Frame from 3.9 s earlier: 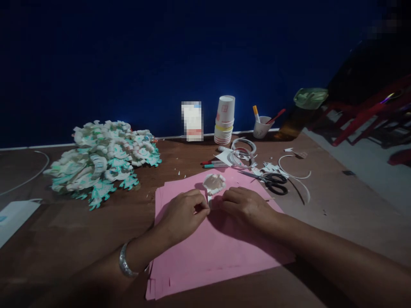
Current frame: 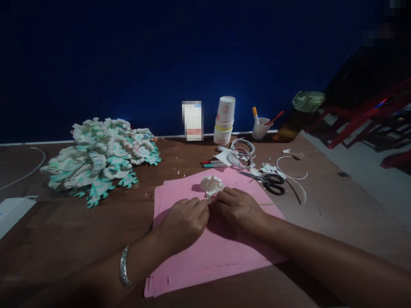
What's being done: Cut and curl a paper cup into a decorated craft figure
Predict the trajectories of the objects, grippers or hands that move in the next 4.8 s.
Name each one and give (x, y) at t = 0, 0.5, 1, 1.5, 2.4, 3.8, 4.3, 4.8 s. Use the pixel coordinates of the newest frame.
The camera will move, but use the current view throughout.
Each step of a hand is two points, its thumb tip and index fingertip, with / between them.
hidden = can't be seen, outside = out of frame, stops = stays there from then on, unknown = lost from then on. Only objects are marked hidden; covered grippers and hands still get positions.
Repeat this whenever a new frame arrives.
thin wooden skewer: (240, 201) (238, 199) (239, 200) (239, 201) (239, 200) (242, 197) (215, 215) (217, 211)
left hand: (204, 213)/(203, 218) (207, 210)/(204, 210) (205, 210)/(204, 206) (206, 208)/(206, 199) (204, 204)/(204, 199) (207, 199)/(200, 204) (210, 206)/(204, 211) (207, 207)/(207, 211)
right hand: (219, 214)/(217, 213) (219, 217)/(215, 208) (218, 215)/(212, 205) (220, 206)/(212, 205) (223, 203)/(220, 205) (224, 209)/(218, 200) (216, 219)/(210, 202) (217, 212)/(214, 206)

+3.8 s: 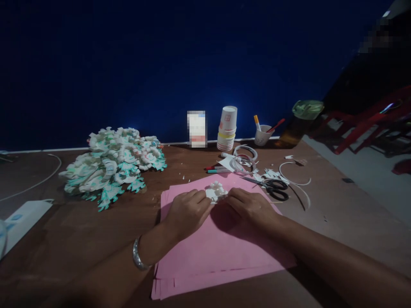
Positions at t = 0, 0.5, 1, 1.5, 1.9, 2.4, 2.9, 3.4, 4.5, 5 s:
white cut paper cup with curled strips: (216, 192) (217, 193) (217, 193) (216, 199) (216, 207) (217, 209) (217, 209) (217, 210) (215, 203) (212, 201)
thin wooden skewer: (247, 202) (220, 219) (222, 215) (226, 215) (224, 198) (219, 202) (221, 201) (224, 206) (227, 199) hidden
left hand: (212, 203)/(205, 208) (215, 209)/(209, 215) (212, 211)/(212, 215) (205, 193)/(210, 180) (209, 199)/(210, 200) (207, 205)/(212, 202) (207, 203)/(214, 194) (208, 201)/(210, 196) (209, 210)/(215, 192) (199, 186)/(202, 183)
right hand: (229, 214)/(223, 204) (221, 223)/(215, 206) (222, 216)/(219, 210) (229, 203)/(219, 203) (224, 202)/(220, 190) (225, 205)/(218, 201) (223, 203)/(215, 194) (227, 208)/(218, 195) (224, 201)/(220, 186) (225, 185)/(225, 181)

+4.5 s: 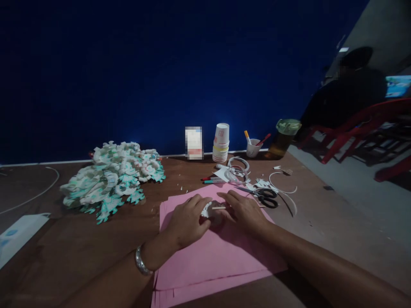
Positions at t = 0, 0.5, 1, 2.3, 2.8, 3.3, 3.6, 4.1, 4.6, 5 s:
thin wooden skewer: (223, 208) hidden hidden hidden (230, 192) stops
white marker with green end: (216, 181) (216, 181) (213, 178) (232, 186) (233, 188) (233, 219) (234, 223) (233, 224) (228, 218) (228, 217)
green marker cap: (207, 182) (207, 182) (203, 180) (196, 196) hidden hidden hidden hidden hidden hidden
left hand: (207, 219)/(213, 201) (198, 196)/(201, 193) (194, 193)/(195, 186) (192, 197)/(196, 193) (210, 218)/(212, 191) (204, 222)/(219, 198) (205, 220)/(221, 206) stops
right hand: (221, 210)/(217, 195) (222, 195)/(222, 191) (215, 180)/(215, 177) (227, 185)/(222, 182) (227, 189)/(226, 190) (225, 224)/(221, 223) (226, 226)/(223, 225) (226, 226)/(223, 227) (221, 223)/(220, 222) (219, 223)/(218, 221)

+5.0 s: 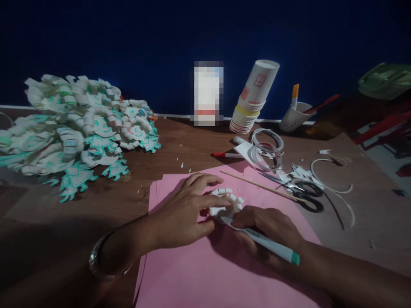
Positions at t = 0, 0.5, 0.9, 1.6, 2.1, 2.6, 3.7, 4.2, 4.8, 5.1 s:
right hand: (237, 233)/(236, 232) (236, 231)/(235, 232) (240, 231)/(237, 233) (244, 228)/(242, 232) (245, 227)/(244, 231) (244, 228)/(242, 230) (241, 226)/(239, 226) stops

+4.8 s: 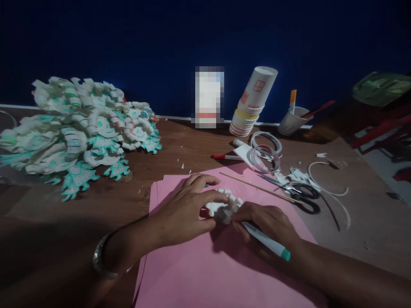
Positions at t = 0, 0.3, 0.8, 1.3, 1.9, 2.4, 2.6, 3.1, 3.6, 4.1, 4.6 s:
white marker with green end: (259, 237) (260, 237) (260, 238) (261, 237) (263, 237) (271, 232) (269, 230) (268, 229) (266, 226) (263, 224) (261, 223)
left hand: (206, 217)/(231, 202) (206, 217)/(232, 203) (206, 217)/(231, 203) (206, 217)/(232, 203) (208, 216)/(232, 203) (209, 217)/(232, 204) (211, 217)/(232, 202) stops
right hand: (240, 222)/(233, 225) (240, 224)/(234, 228) (238, 226)/(233, 229) (240, 227)/(235, 229) (241, 227)/(235, 228) (246, 220)/(245, 223) (244, 218)/(243, 220) (243, 218)/(242, 219) (242, 216)/(239, 216) (241, 218)/(238, 218) (238, 214)/(235, 215)

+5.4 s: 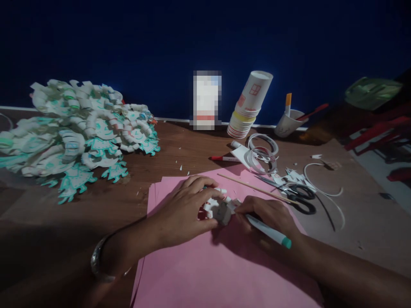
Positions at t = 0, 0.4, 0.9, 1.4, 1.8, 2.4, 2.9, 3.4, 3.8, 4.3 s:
right hand: (243, 218)/(238, 219) (242, 220)/(240, 223) (238, 218)/(235, 222) (239, 215)/(237, 216) (238, 216)/(235, 217) (241, 217)/(239, 220) (242, 218)/(238, 219) (236, 214)/(233, 215) stops

